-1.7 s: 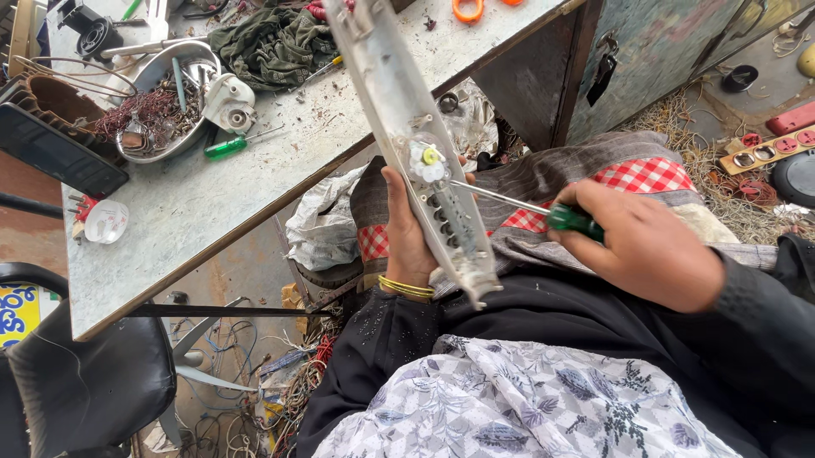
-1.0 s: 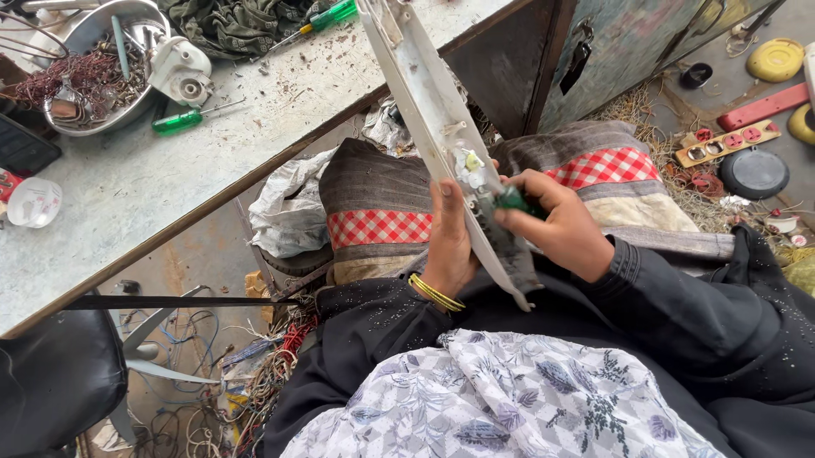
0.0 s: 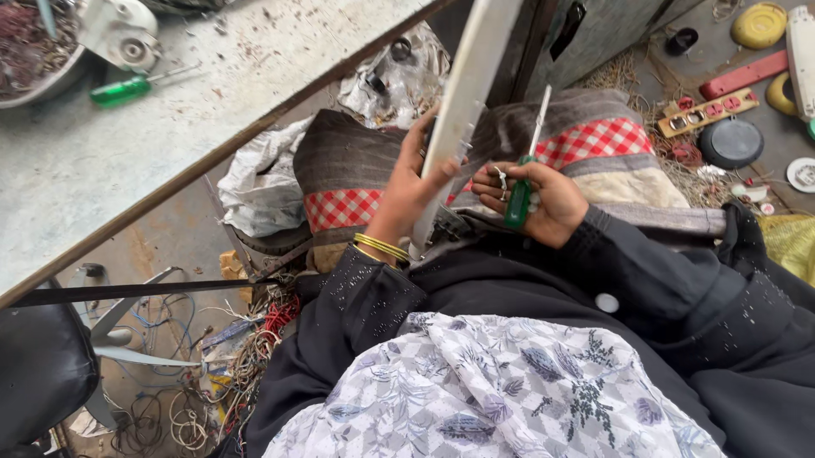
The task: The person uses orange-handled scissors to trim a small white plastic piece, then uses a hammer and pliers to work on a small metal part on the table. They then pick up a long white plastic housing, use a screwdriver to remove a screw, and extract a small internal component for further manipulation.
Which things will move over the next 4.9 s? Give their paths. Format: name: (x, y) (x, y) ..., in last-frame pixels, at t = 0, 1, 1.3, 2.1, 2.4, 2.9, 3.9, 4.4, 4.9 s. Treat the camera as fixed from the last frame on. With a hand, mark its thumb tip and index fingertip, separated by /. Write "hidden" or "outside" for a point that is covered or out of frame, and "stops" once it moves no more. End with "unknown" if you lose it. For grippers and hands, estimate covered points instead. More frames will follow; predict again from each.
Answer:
long white plastic housing: (465, 95) (441, 121) (438, 118) (443, 129) (447, 132) (455, 132) (452, 129) (452, 126) (453, 122)
large green-handled screwdriver: (528, 165) (557, 140) (544, 149) (611, 209) (593, 286) (544, 253) (601, 276) (556, 243) (535, 252)
grey push-button switch assembly: (448, 226) (453, 226) (452, 223) (466, 221) stops
small round white plastic gear: (607, 303) (607, 303) (607, 303) (607, 303) (607, 303) (607, 303) (607, 303) (607, 303) (558, 200)
left hand: (457, 167)/(431, 111) (412, 138)/(442, 122) (406, 136)/(440, 119) (415, 124)/(454, 117) (416, 119)/(461, 118) (427, 119)/(469, 120) (427, 114)/(465, 118) (426, 113)/(468, 122) (425, 117)/(467, 128)
right hand: (515, 171)/(489, 169) (548, 162)/(535, 161) (542, 173)/(526, 170) (594, 236)/(581, 219) (610, 308)/(562, 265) (574, 268)/(554, 241) (623, 300)/(603, 269) (572, 257)/(558, 236) (557, 241)/(548, 236)

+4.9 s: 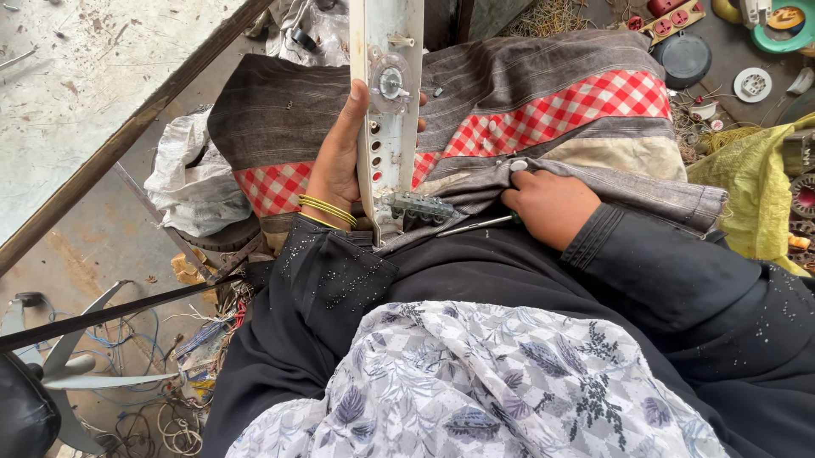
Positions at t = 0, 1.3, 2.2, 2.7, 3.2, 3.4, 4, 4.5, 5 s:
long white plastic housing: (388, 89) (380, 92) (392, 90) (409, 83) (407, 81) (408, 83) (467, 58) (438, 59) (349, 78)
large green-handled screwdriver: (499, 221) (554, 203) (459, 173) (664, 82) (607, 148) (506, 181) stops
grey push-button switch assembly: (424, 207) (415, 227) (412, 223) (415, 222) (420, 224) (414, 228) (421, 230) (423, 227) (408, 216)
small round white plastic gear: (518, 167) (481, 149) (481, 149) (481, 149) (481, 149) (481, 149) hidden hidden hidden
left hand: (352, 89)/(408, 93) (346, 91)/(401, 88) (362, 99)/(404, 91) (383, 102)/(409, 91) (364, 104)/(416, 89) (365, 112)/(418, 91) (424, 139)/(436, 89) (401, 115)/(421, 81) (327, 110)/(363, 52)
right hand: (521, 208)/(511, 203) (586, 212)/(581, 188) (517, 171)/(508, 152) (697, 120)/(707, 86) (648, 171)/(652, 138) (603, 176)/(598, 130) (438, 145)/(455, 80) (445, 140)/(446, 75) (493, 172)/(492, 141)

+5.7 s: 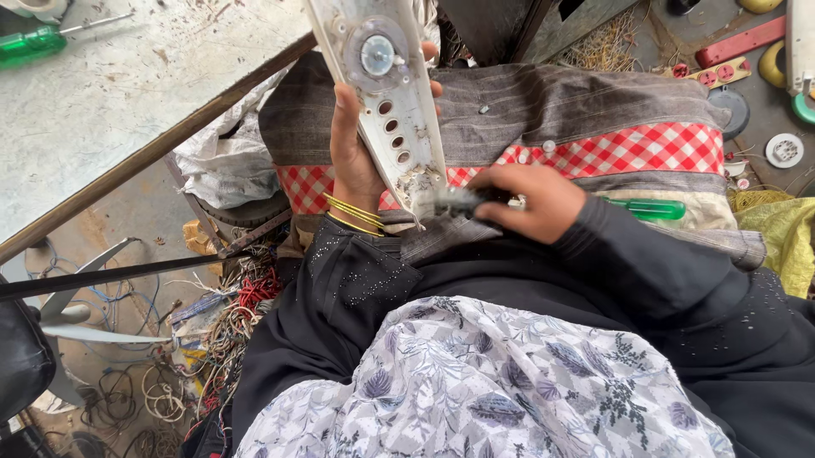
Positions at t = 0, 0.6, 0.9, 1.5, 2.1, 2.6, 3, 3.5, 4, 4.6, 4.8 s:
long white plastic housing: (379, 70) (600, 184) (600, 220) (633, 228) stops
grey push-button switch assembly: (469, 201) (602, 190) (573, 186) (536, 175) (539, 198) (527, 227) (551, 221) (580, 222) (562, 221) (545, 217) (543, 217)
left hand: (336, 94)/(399, 40) (523, 235)/(541, 157) (523, 237)/(542, 172) (517, 202)/(520, 161) (520, 217)/(521, 187) (500, 222)/(505, 188) (509, 236)/(517, 198) (518, 252)/(522, 230) (508, 252)/(509, 230) (499, 237)/(495, 192) (514, 249)/(510, 179)
right hand: (482, 215)/(473, 190) (612, 227)/(599, 173) (582, 221)/(576, 166) (549, 220)/(547, 174) (562, 221)/(530, 191) (554, 260)/(534, 205) (556, 257)/(575, 206) (582, 226)/(607, 231) (571, 230)/(594, 223) (554, 252)/(584, 203) (554, 254)/(580, 204)

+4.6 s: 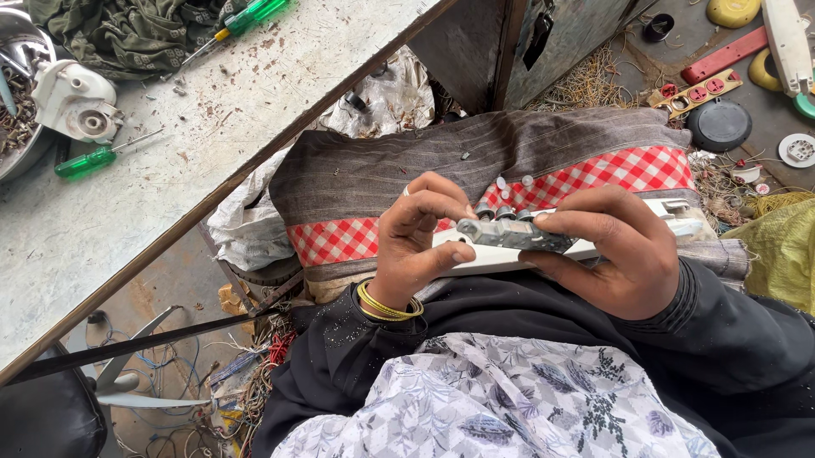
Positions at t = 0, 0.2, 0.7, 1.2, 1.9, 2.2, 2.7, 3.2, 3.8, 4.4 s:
grey push-button switch assembly: (514, 234) (513, 234) (520, 253) (523, 247) (497, 213) (498, 215) (502, 231) (481, 226) (508, 228) (490, 201)
left hand: (475, 257)/(466, 216) (487, 266)/(476, 204) (492, 271)/(491, 230) (501, 274)/(493, 228) (494, 238)/(495, 186) (487, 227)/(491, 183) (486, 243)/(487, 214) (455, 233)/(452, 203) (480, 218)/(489, 183) (466, 212)/(476, 170)
right hand: (531, 265)/(544, 217) (531, 267)/(541, 218) (531, 287)/(550, 240) (540, 273)/(556, 239) (537, 243)/(533, 201) (539, 242)/(528, 203) (534, 270)/(534, 220) (533, 262)/(536, 222) (534, 291)/(549, 246) (534, 238)/(542, 216)

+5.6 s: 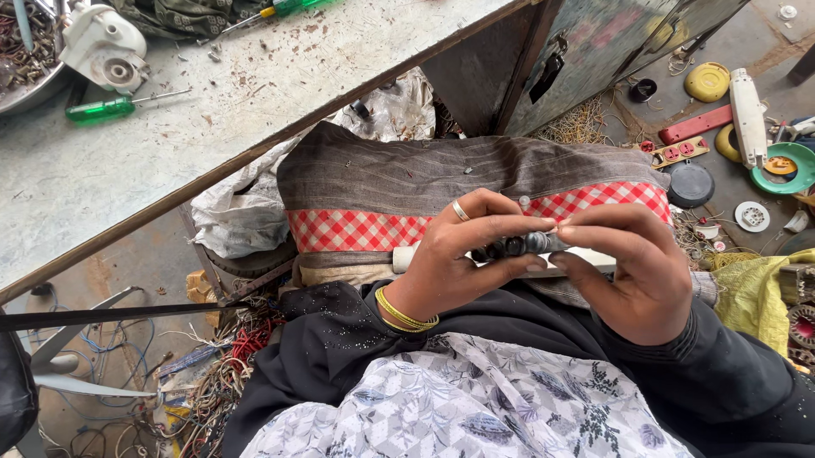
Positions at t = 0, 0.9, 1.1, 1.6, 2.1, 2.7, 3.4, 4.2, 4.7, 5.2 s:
grey push-button switch assembly: (520, 244) (438, 288) (438, 288) (434, 289) (458, 286) (488, 217) (529, 227) (551, 246) (535, 238) (547, 267)
small dark button cap: (536, 242) (505, 215) (509, 220) (515, 219) (513, 229) hidden hidden hidden hidden hidden
left hand: (535, 265)/(544, 220) (496, 209)/(490, 230) (503, 220)/(498, 242) (457, 278)/(429, 255) (455, 311)/(447, 286) (482, 197)/(498, 191) (529, 245)/(527, 214) (540, 255)/(553, 228) (533, 254)/(546, 209) (536, 281)/(553, 245)
right hand: (555, 262)/(563, 230) (508, 230)/(511, 200) (516, 235)/(509, 209) (528, 219)/(511, 206) (515, 239)/(506, 223) (621, 173)/(641, 133) (551, 234)/(552, 206) (575, 249)/(563, 218) (578, 257)/(574, 213) (577, 285)/(582, 250)

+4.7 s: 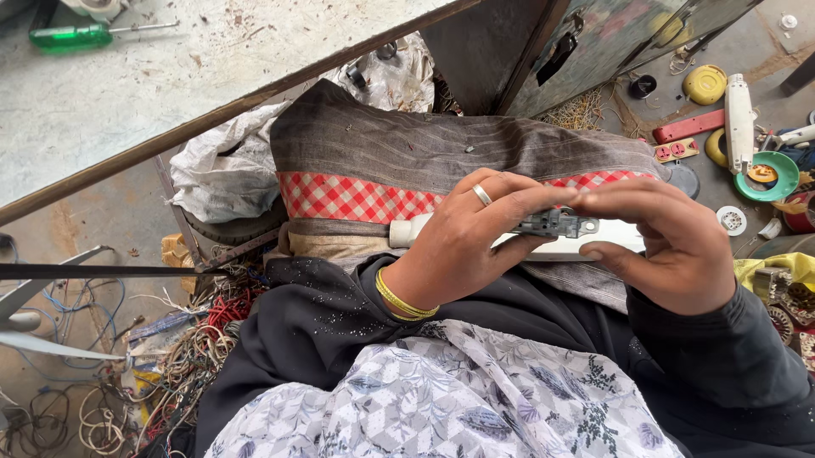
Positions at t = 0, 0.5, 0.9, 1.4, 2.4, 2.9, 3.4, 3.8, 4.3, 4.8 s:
grey push-button switch assembly: (554, 225) (564, 255) (544, 245) (534, 251) (551, 233) (554, 237) (549, 246) (557, 246) (568, 243) (577, 251)
left hand: (546, 242)/(568, 195) (547, 270)/(572, 234) (545, 273)/(565, 220) (546, 274)/(557, 235) (549, 249)/(580, 201) (548, 245)/(581, 194) (552, 274)/(574, 209) (548, 279)/(562, 209) (529, 275)/(545, 207) (529, 251)/(538, 224)
right hand: (588, 249)/(591, 203) (585, 277)/(597, 241) (583, 268)/(592, 233) (566, 243)/(556, 217) (577, 234)/(578, 220) (563, 239)/(578, 218) (605, 245)/(604, 210) (607, 277)/(614, 218) (640, 263)/(609, 218) (681, 255)/(605, 248)

